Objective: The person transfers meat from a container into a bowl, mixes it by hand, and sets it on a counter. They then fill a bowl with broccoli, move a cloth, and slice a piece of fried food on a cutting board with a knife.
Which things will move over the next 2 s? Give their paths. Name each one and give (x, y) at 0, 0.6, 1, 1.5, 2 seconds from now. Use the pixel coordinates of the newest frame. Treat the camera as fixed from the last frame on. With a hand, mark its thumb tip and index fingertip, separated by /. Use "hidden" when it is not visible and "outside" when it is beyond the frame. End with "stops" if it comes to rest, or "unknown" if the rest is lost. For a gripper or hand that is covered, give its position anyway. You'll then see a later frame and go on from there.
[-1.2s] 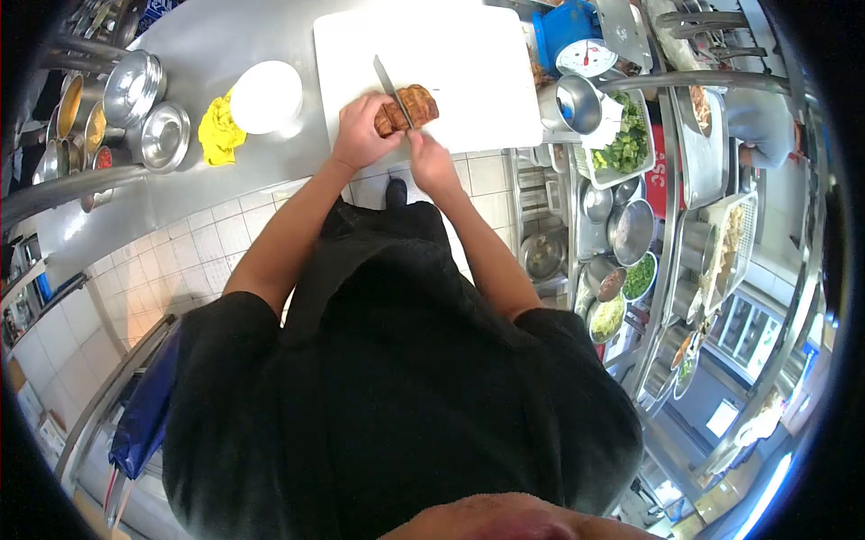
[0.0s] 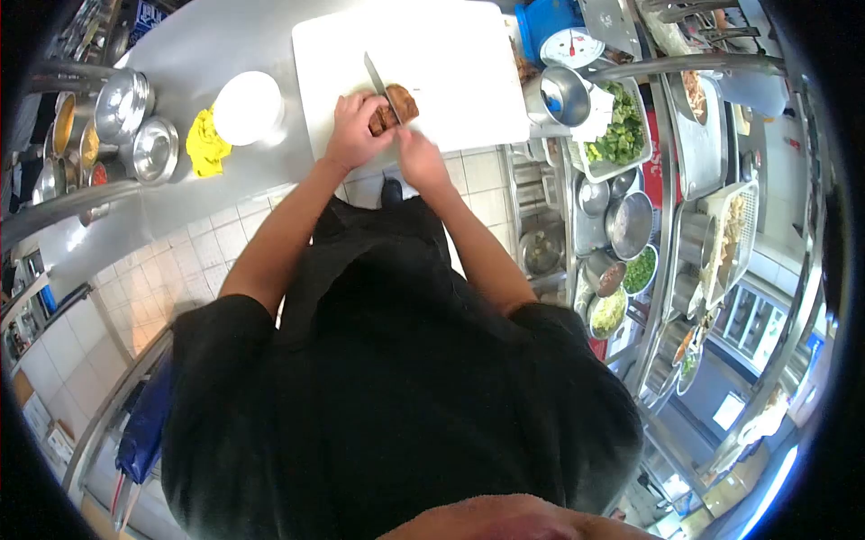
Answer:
kitchen knife: (387, 96) (420, 161) (376, 140) (363, 123) (389, 154)
left hand: (392, 130)/(386, 103) (370, 150)/(333, 100) (362, 151)/(332, 109) (362, 140)/(347, 113) (345, 137)/(327, 122)
right hand: (407, 138)/(410, 152) (445, 203)/(440, 224) (396, 176)/(402, 190) (385, 163)/(395, 175) (414, 184)/(416, 202)

